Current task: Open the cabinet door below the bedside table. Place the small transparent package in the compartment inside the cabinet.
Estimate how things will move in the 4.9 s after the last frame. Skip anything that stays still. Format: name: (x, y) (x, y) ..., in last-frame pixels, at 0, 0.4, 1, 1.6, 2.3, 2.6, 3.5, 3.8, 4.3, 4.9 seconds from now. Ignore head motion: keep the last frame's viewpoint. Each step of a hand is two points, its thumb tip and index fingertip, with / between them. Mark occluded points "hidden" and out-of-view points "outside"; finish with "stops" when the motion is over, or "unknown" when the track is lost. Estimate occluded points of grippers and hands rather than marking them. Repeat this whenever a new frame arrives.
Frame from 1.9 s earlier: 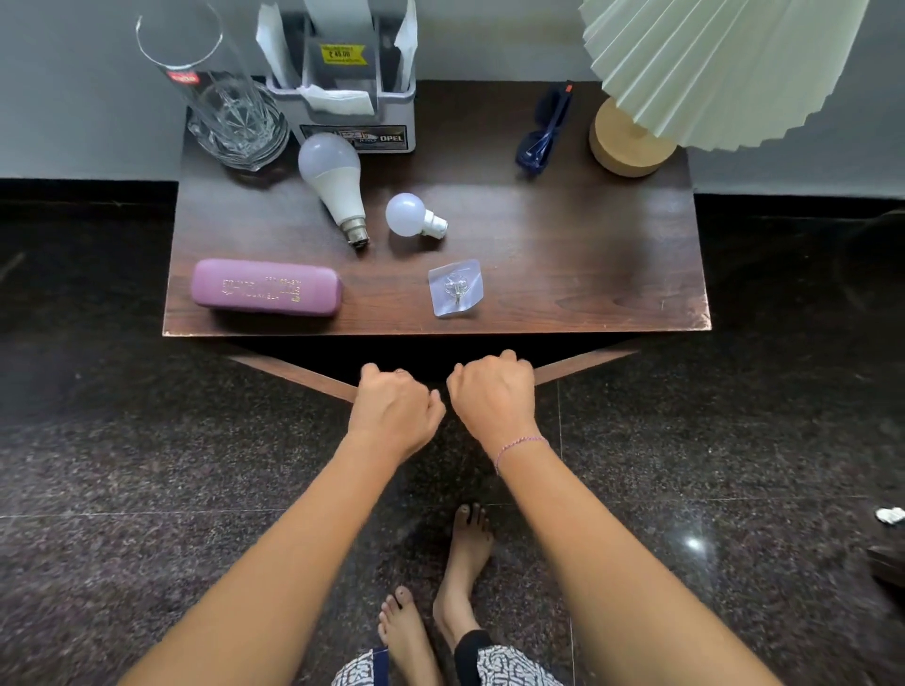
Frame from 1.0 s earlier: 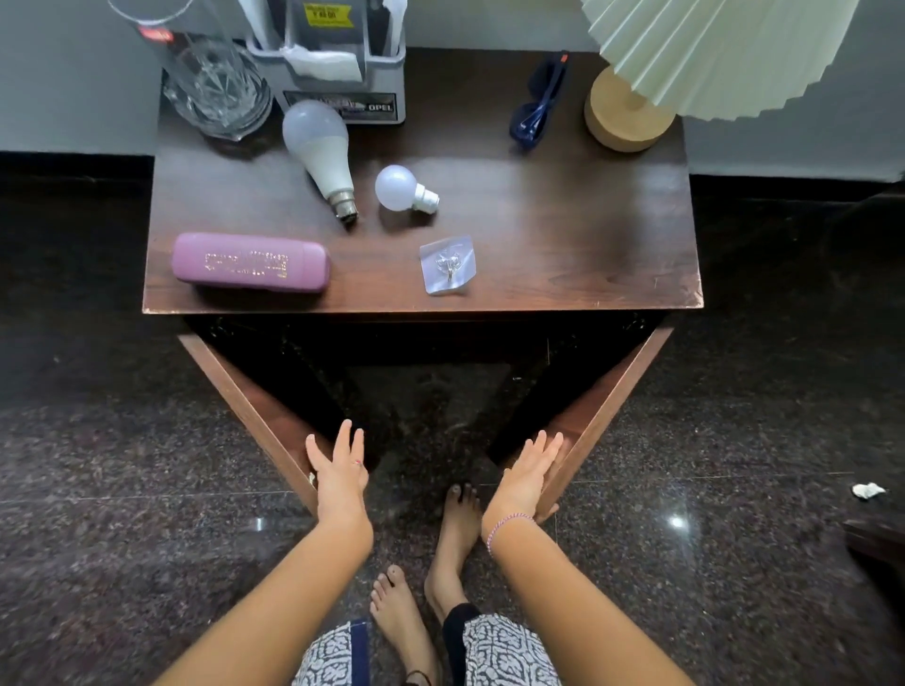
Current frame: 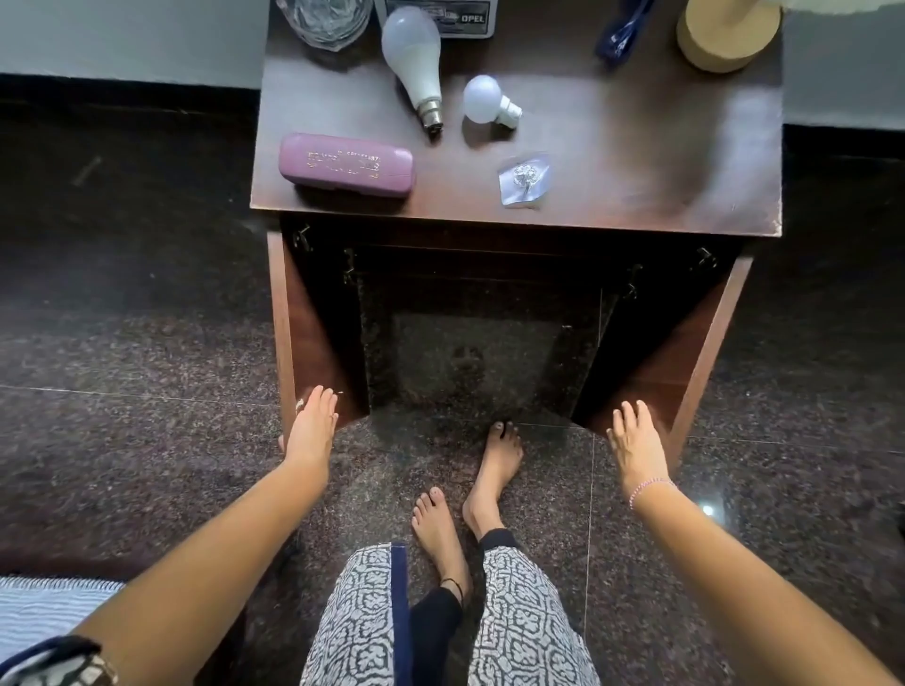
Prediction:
small transparent package: (525, 182) (525, 182) (525, 182) (525, 182) (527, 189) (536, 218) (516, 306) (513, 278) (509, 228) (505, 236)

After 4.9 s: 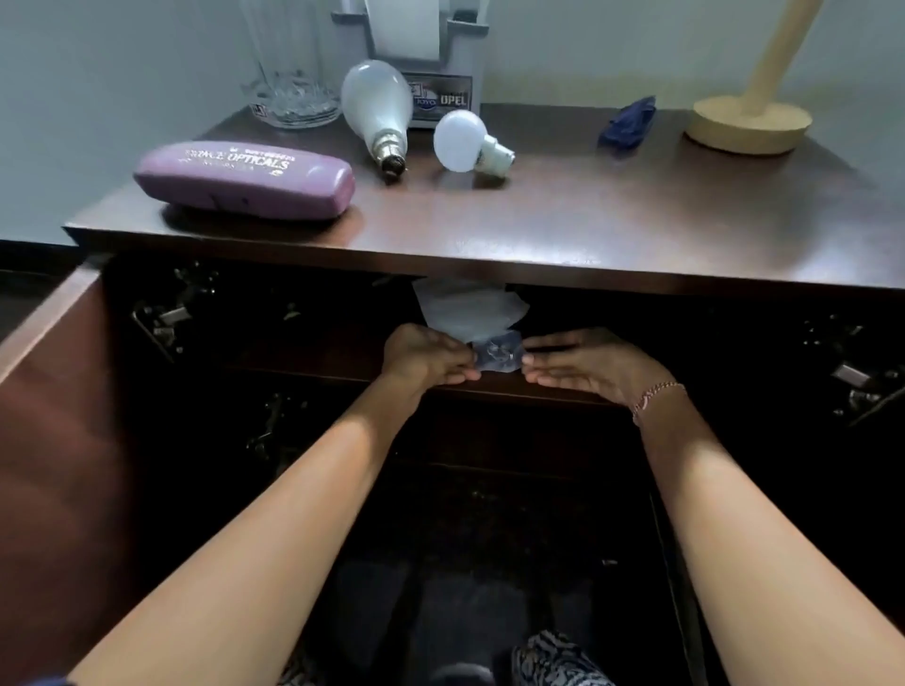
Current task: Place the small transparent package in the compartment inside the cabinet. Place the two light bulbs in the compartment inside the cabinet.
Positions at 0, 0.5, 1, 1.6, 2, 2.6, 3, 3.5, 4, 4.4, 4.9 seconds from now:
small transparent package: (498, 352) (501, 346) (501, 344) (501, 346) (500, 334) stops
small white light bulb: (470, 144) (470, 144) (470, 144) (470, 144) (470, 144) (470, 144) (470, 144) (478, 148) (476, 195) (426, 264) (397, 354)
left hand: (474, 356)/(469, 358) (478, 355)/(473, 353) (476, 355)/(471, 355) (473, 362)/(468, 370) (458, 343)/(461, 353) (509, 252)/(523, 279) (448, 70)/(470, 79) (443, 118)/(474, 121) (453, 178)/(444, 153) (395, 260)/(391, 222) (373, 350)/(364, 326)
right hand: (520, 357)/(519, 345) (521, 357)/(520, 350) (519, 351)/(521, 356) (522, 346)/(520, 370) (545, 331)/(551, 353) (543, 269)/(519, 286) (542, 174)/(528, 167) (532, 171)/(531, 138) (537, 195)/(536, 147) (498, 274)/(483, 229) (446, 368)/(433, 335)

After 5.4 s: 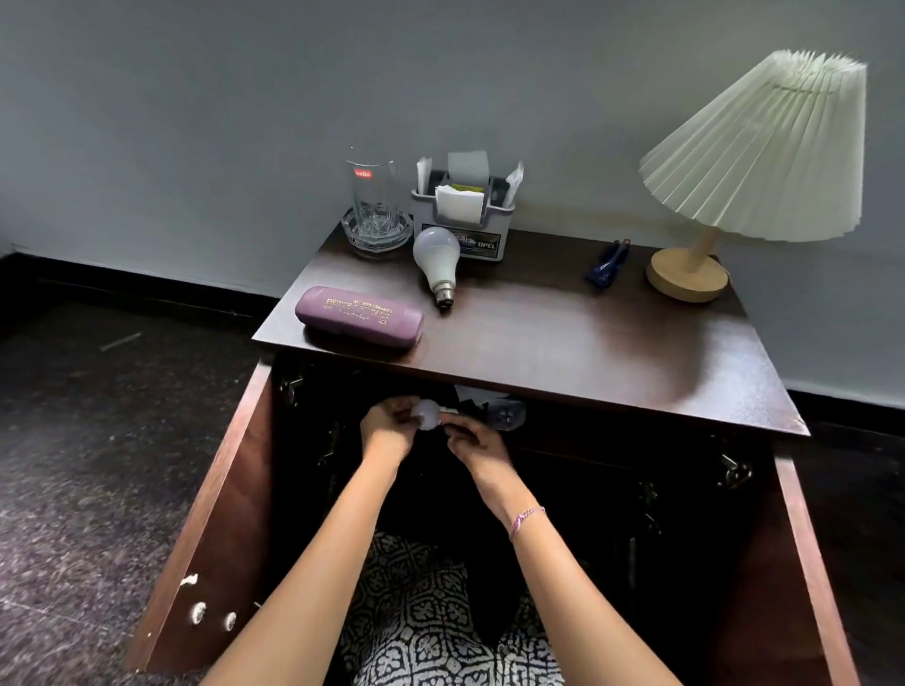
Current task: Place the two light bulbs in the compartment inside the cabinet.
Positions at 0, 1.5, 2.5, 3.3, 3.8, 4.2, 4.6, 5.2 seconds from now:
small white light bulb: (430, 414) hidden (445, 397) stops
large white light bulb: (438, 263) (438, 263) (440, 261) (454, 274) (510, 312) (548, 368) (552, 413) (554, 436)
left hand: (418, 425)/(416, 410) (455, 399)/(462, 408) (404, 243)/(413, 219) (414, 242)/(436, 236) (472, 290)/(468, 294) (511, 368)/(496, 334) (507, 419)/(504, 395) (514, 446)/(518, 439)
right hand: (456, 448)/(440, 422) (502, 419)/(474, 403) (464, 310)/(460, 305) (493, 319)/(484, 309) (582, 354)/(573, 334) (644, 409)/(631, 394) (645, 447)/(633, 432) (608, 460)/(605, 443)

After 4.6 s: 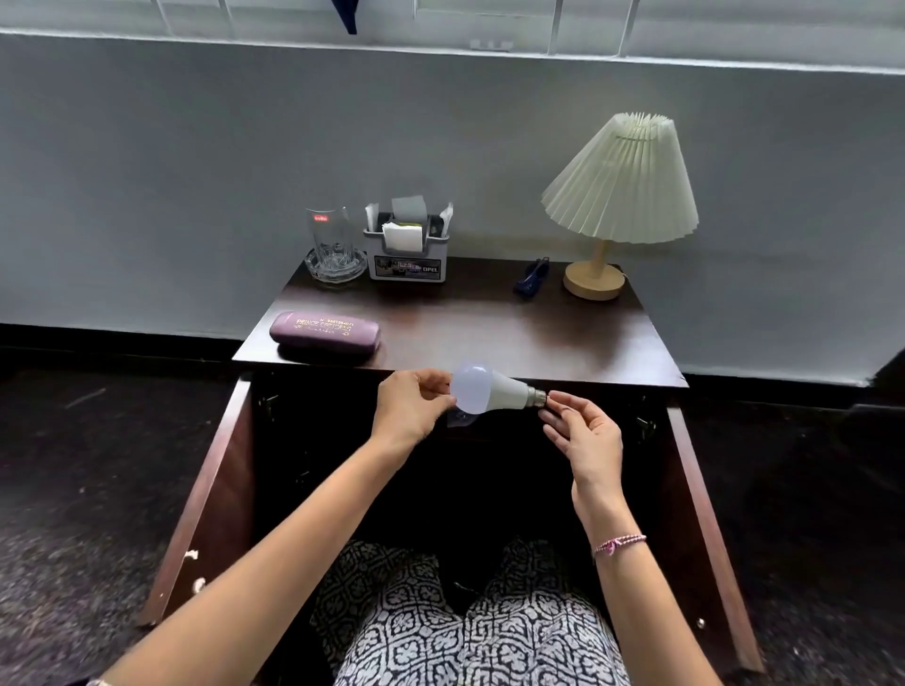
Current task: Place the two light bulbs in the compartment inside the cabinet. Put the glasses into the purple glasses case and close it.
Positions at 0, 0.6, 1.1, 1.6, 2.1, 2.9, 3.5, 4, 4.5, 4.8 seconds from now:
large white light bulb: (491, 392) (504, 420) (509, 412) (519, 417) (514, 408) (502, 403) stops
purple glasses case: (325, 334) (325, 334) (325, 334) (325, 334) (325, 334) (325, 334) (333, 329) (338, 326) (438, 320) (468, 322)
left hand: (454, 399)/(450, 381) (469, 434)/(473, 430) (484, 426)/(491, 428) (483, 422)/(488, 419) (493, 420)/(505, 418) (467, 402)/(481, 392) (302, 327)/(310, 301) (276, 335)/(288, 316) (401, 333)/(387, 298) (436, 340)/(423, 303)
right hand: (562, 407)/(550, 394) (550, 437)/(543, 420) (525, 406)/(523, 401) (546, 423)/(545, 417) (527, 419)/(529, 406) (504, 405)/(497, 394) (364, 354)/(377, 318) (372, 350)/(374, 312) (475, 344)/(477, 308) (503, 342)/(506, 308)

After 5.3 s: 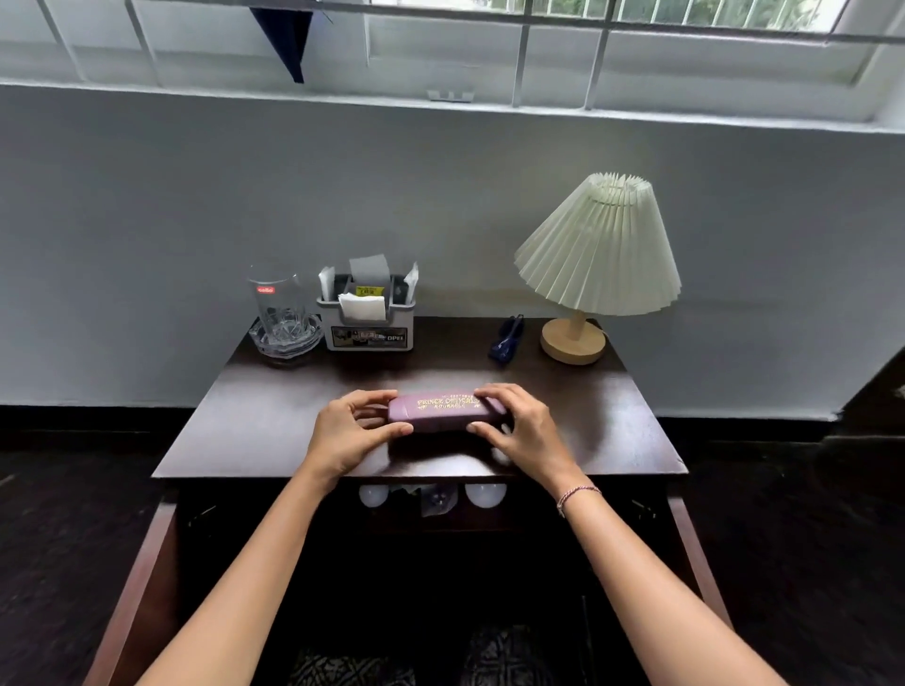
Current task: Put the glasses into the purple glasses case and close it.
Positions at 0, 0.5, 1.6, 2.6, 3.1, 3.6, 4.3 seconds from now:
purple glasses case: (447, 412) (444, 410) (436, 416) (438, 404) (446, 403) (436, 395) (434, 387)
left hand: (407, 433)/(397, 395) (411, 435)/(401, 393) (409, 439)/(409, 405) (402, 435)/(396, 383) (400, 445)/(386, 373) stops
right hand: (470, 427)/(478, 394) (464, 430)/(478, 396) (453, 428)/(482, 420) (494, 411)/(489, 389) (507, 389)/(497, 390) (511, 392)/(503, 384) (491, 352)/(500, 336)

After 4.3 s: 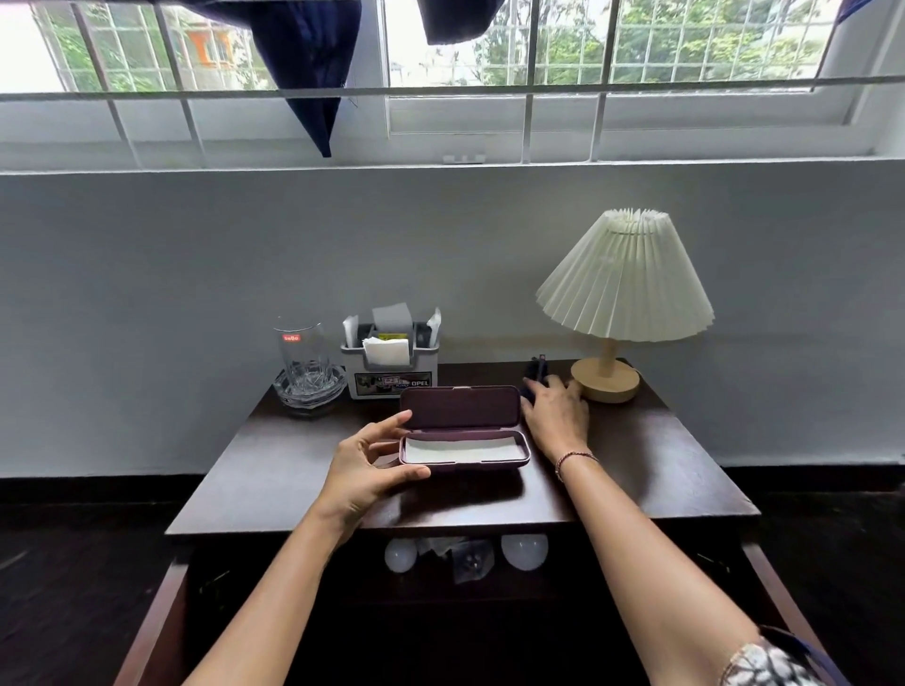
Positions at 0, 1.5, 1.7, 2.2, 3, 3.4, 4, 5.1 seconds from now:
blue folded glasses: (534, 376) (549, 436) (534, 434) (540, 424) (541, 429) (546, 428) (557, 384) (460, 443)
right hand: (519, 393)/(528, 377) (592, 422)/(575, 416) (567, 430)/(551, 423) (564, 434)/(551, 389) (555, 426)/(560, 415) (564, 428)/(572, 422) (588, 409)/(590, 408) (500, 441)/(501, 435)

